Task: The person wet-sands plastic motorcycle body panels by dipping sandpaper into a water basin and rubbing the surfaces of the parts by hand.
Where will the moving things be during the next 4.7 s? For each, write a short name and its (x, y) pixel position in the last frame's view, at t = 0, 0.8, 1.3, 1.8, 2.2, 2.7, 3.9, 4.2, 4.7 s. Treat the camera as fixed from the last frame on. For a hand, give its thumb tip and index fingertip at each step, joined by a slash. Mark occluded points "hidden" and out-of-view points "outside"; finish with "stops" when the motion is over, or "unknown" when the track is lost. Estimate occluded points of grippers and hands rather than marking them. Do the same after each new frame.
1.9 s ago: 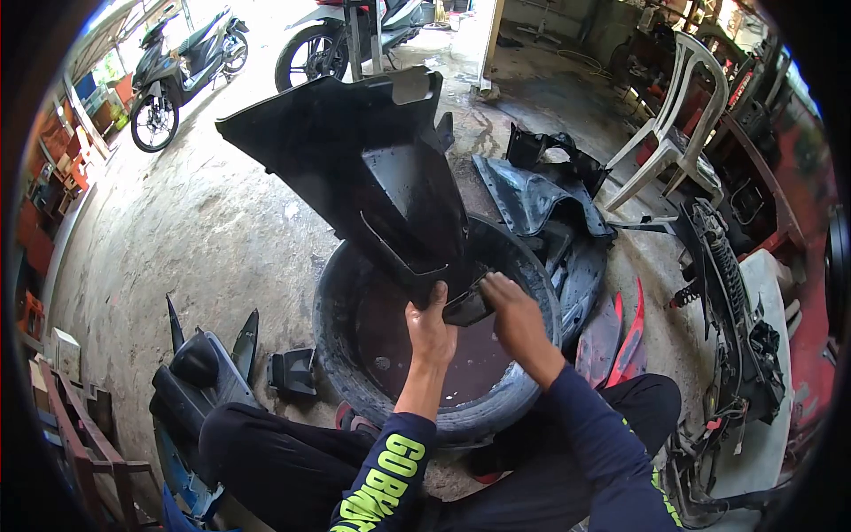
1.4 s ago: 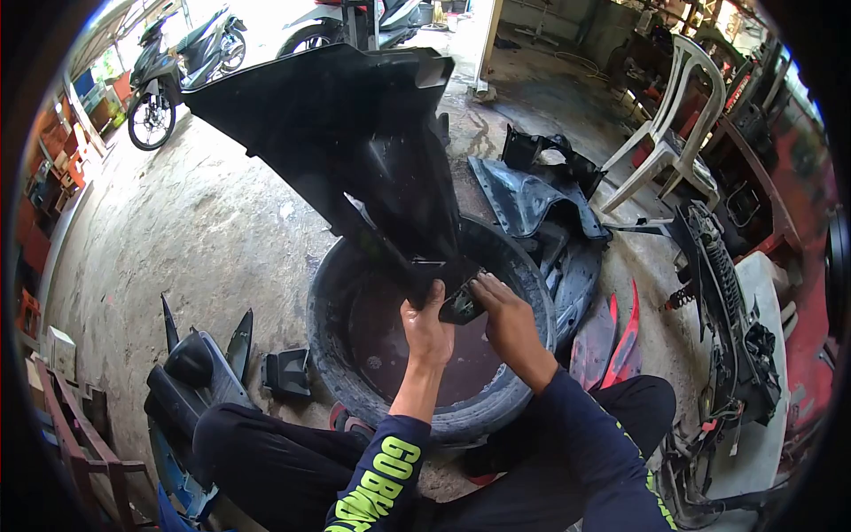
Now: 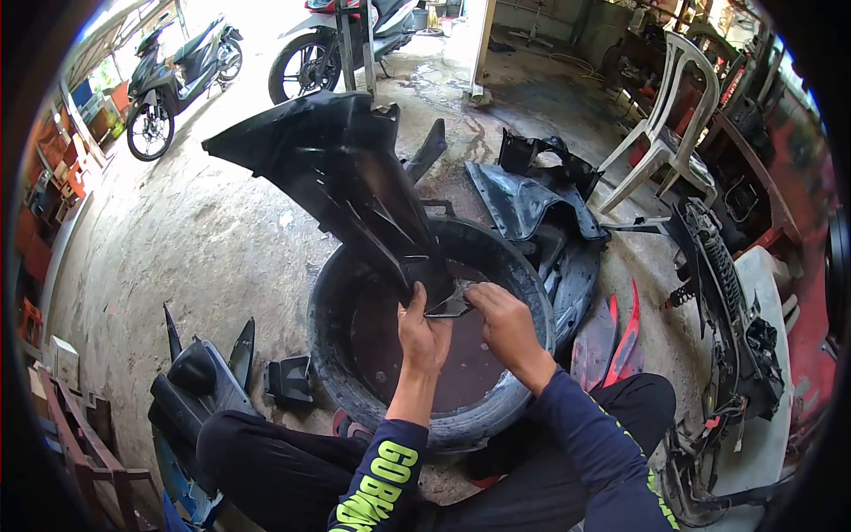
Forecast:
black plastic motorcycle fender: (356, 186) (385, 174) (402, 195) (410, 206) (383, 179) (400, 181) (464, 225) (455, 205) (444, 196)
small piece of sandpaper: (463, 290) (457, 303) (453, 311) (458, 314) hidden hidden (422, 296) (435, 280) (455, 255)
left hand: (408, 278)/(421, 264) (424, 287)/(434, 273) (394, 277)/(422, 264) (373, 276)/(406, 264) (409, 282)/(426, 271) (381, 275)/(412, 263) (362, 261)/(400, 249) (333, 268)/(379, 251) (328, 272)/(380, 252)
right hand: (478, 309)/(466, 288) (458, 339)/(443, 310) (482, 323)/(461, 302) (492, 322)/(464, 303) (471, 339)/(453, 313) (485, 324)/(466, 293) (448, 333)/(423, 299) (459, 305)/(445, 267) (464, 280)/(443, 242)

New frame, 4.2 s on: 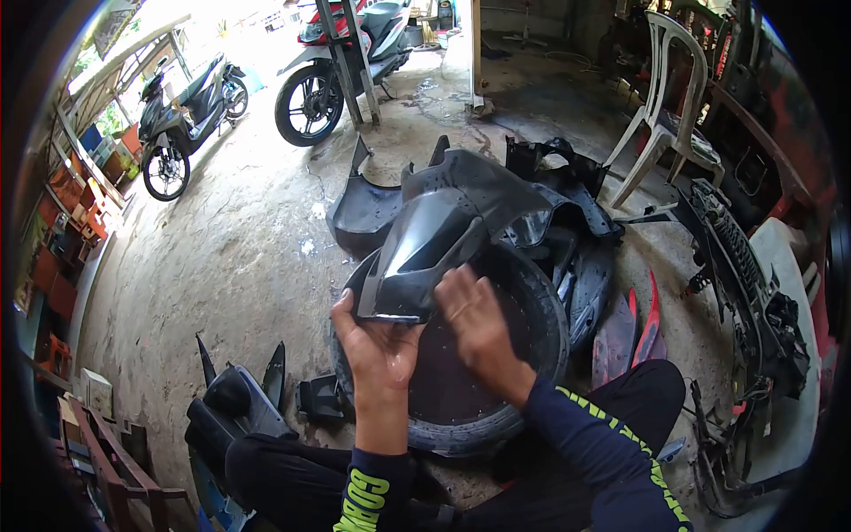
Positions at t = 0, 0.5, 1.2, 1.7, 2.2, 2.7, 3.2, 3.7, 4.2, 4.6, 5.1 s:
black plastic motorcycle fender: (445, 223) (432, 218) (441, 222) (445, 224) (437, 211) (465, 218) (466, 232) (462, 232) (457, 226) stops
small piece of sandpaper: (435, 294) (452, 269) (474, 237) (453, 253) (429, 270) (402, 290) (385, 326) hidden hidden hidden hidden
left hand: (342, 291)/(382, 273) (336, 295)/(381, 273) (348, 293)/(386, 274) (342, 296)/(383, 276) (336, 294)/(375, 277) (371, 305)/(392, 287) (346, 331)/(369, 315) (381, 336)/(400, 322) (378, 339)/(396, 325) (378, 352)/(391, 335) (382, 349)/(396, 331)
right hand: (461, 315)/(442, 281) (459, 291)/(434, 259) (491, 259)/(476, 229) (493, 258)/(488, 223) (459, 286)/(438, 249) (427, 331)/(404, 302) (423, 365)/(391, 338) (455, 341)/(424, 321) (474, 283)/(453, 252) (485, 257)/(460, 228) (458, 315)/(434, 293)

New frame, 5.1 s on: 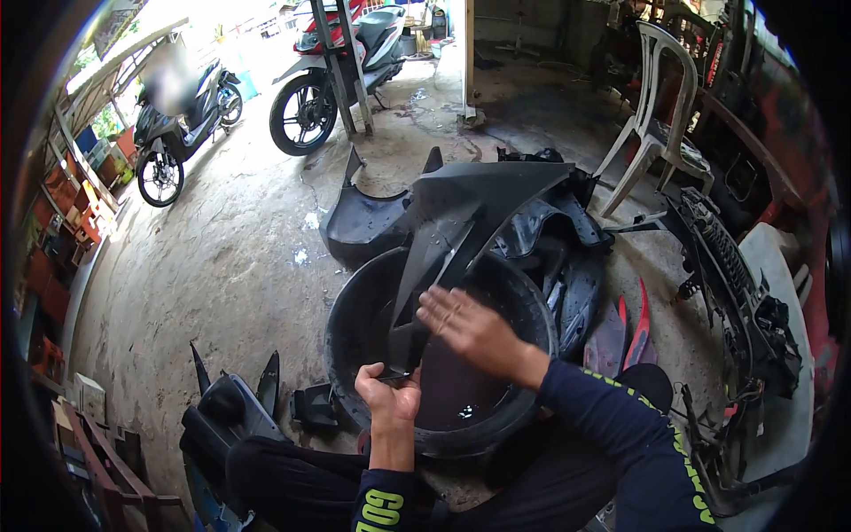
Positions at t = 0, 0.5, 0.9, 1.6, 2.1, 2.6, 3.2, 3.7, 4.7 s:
black plastic motorcycle fender: (452, 233) (455, 234) (435, 224) (445, 226) (444, 229) (412, 234) (411, 232) (398, 270) (392, 265)
small piece of sandpaper: hidden hidden hidden (411, 321) hidden hidden hidden hidden (475, 282)
left hand: (376, 358)/(389, 341) (392, 340)/(409, 314) (379, 339)/(396, 314) (375, 335)/(392, 312) (351, 345)/(369, 323) (241, 309)/(273, 303) (441, 296)/(412, 269) (329, 281)/(357, 271) (370, 283)/(385, 275)
right hand: (451, 325)/(427, 304) (445, 346)/(418, 323) (464, 295)/(441, 263) (440, 341)/(418, 315) (483, 280)/(458, 251) (543, 230)/(530, 196) (469, 289)/(469, 269) (496, 266)/(486, 255) (475, 283)/(475, 266)

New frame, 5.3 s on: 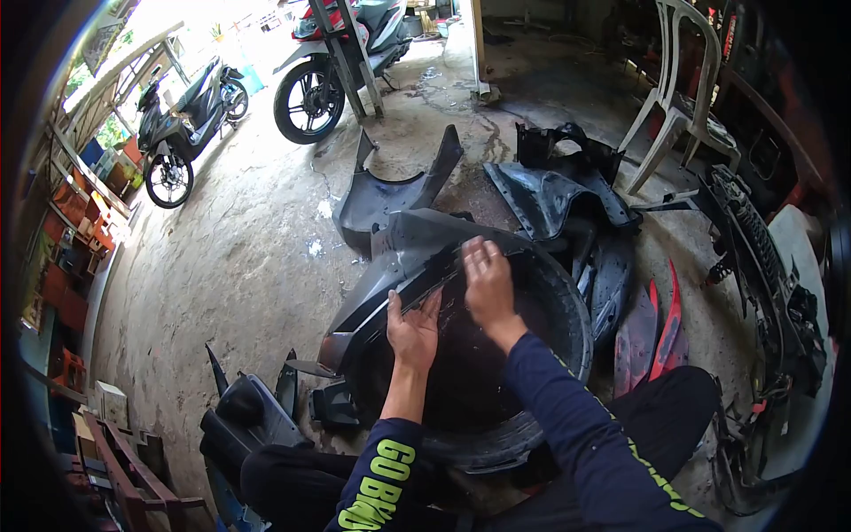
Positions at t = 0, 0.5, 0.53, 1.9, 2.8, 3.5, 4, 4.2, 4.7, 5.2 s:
right hand: (469, 268)/(466, 237) (468, 269)/(469, 240) (469, 265)/(472, 237) (460, 283)/(477, 229) (479, 272)/(500, 230) (478, 275)/(498, 226) (458, 289)/(464, 236) (481, 275)/(493, 231) (493, 253)/(496, 226) (516, 256)/(512, 228)

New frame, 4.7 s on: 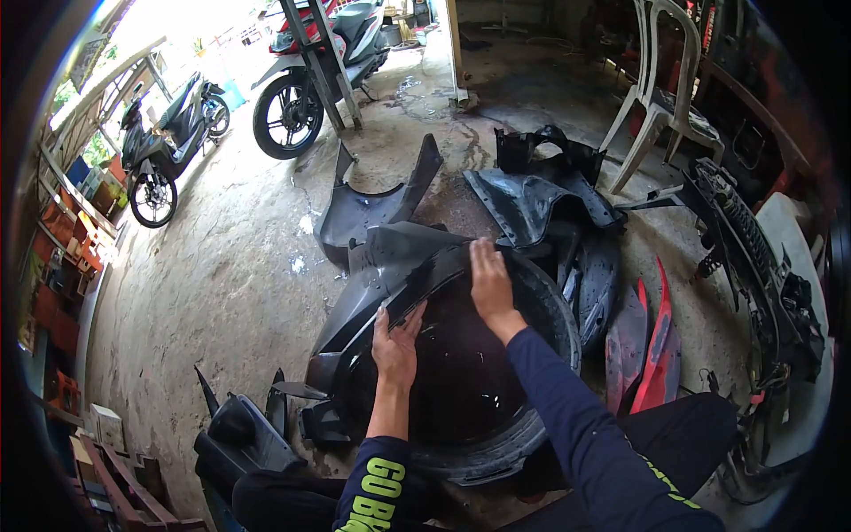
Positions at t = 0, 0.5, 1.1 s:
right hand: (474, 264)/(475, 236) (498, 266)/(492, 237) (502, 313)/(499, 304)

